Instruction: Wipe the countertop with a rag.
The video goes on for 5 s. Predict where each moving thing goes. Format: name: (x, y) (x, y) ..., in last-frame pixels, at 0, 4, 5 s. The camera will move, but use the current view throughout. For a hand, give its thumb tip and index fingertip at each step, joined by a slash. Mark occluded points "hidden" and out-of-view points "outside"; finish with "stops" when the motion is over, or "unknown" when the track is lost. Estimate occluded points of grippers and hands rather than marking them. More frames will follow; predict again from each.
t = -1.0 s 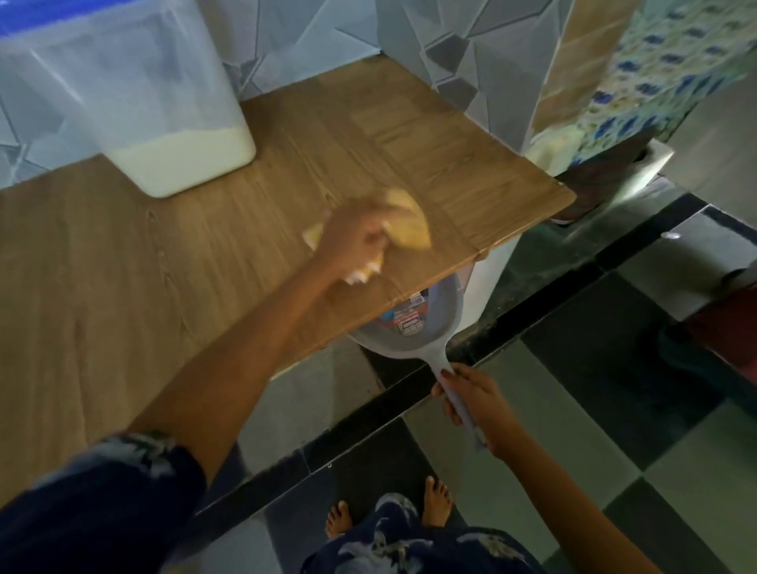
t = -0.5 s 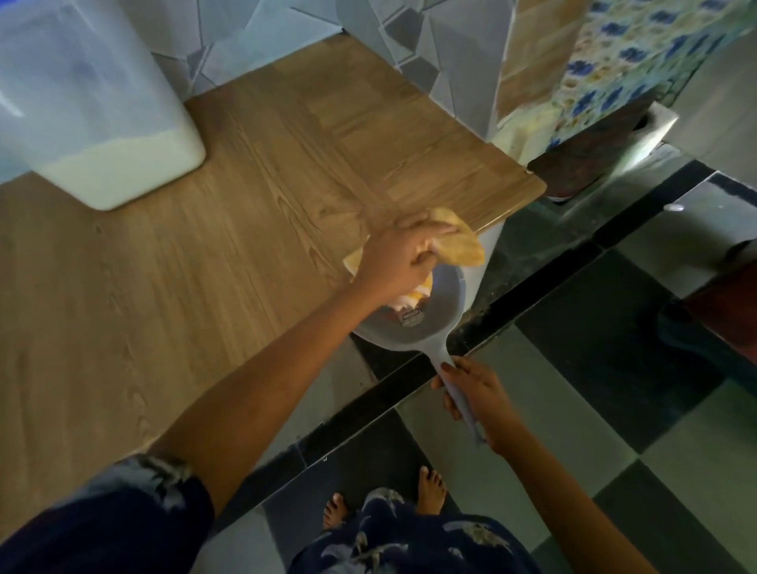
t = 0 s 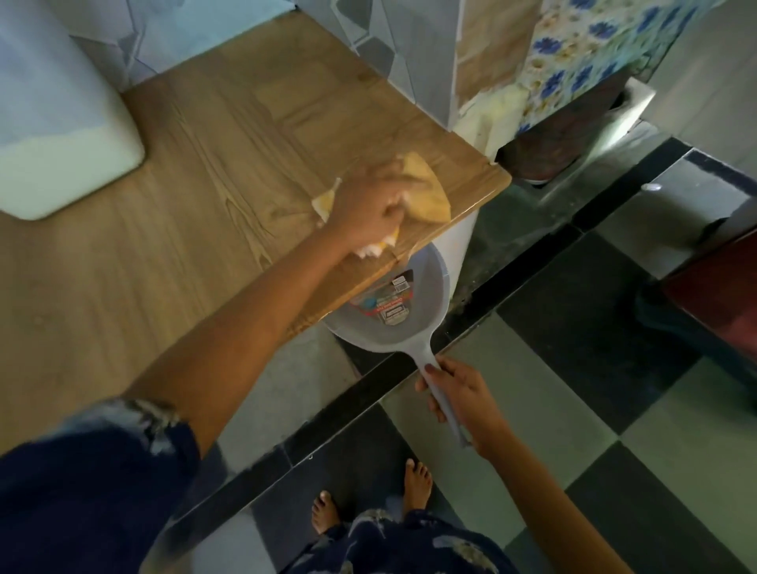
yellow rag: (400, 199) outside outside
grey plastic dustpan: (400, 310) outside outside
left hand: (396, 207)/(421, 182) outside outside
right hand: (425, 364)/(414, 365) outside outside

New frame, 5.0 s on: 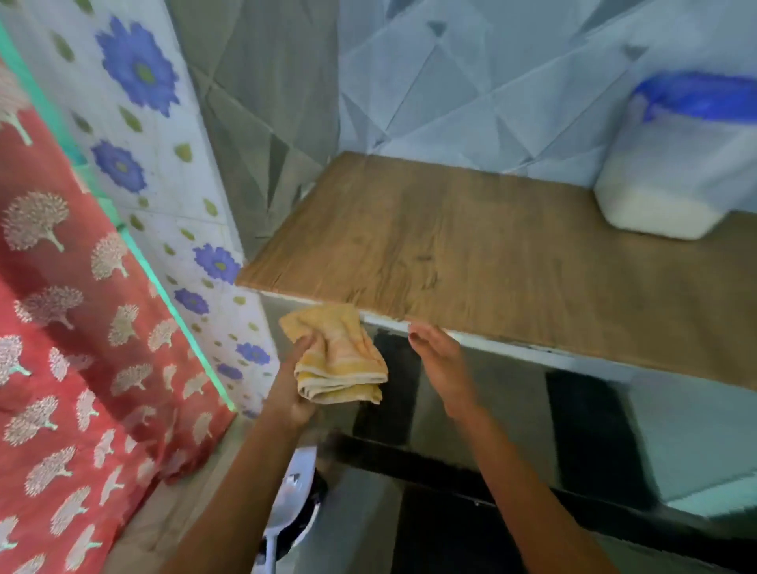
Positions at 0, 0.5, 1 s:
yellow rag: (337, 353) (542, 262) (515, 260)
left hand: (320, 331)/(361, 333) (526, 253)/(544, 262) (509, 246)/(493, 250)
right hand: (407, 338)/(405, 327) (656, 281)/(665, 259) (633, 248)/(642, 238)

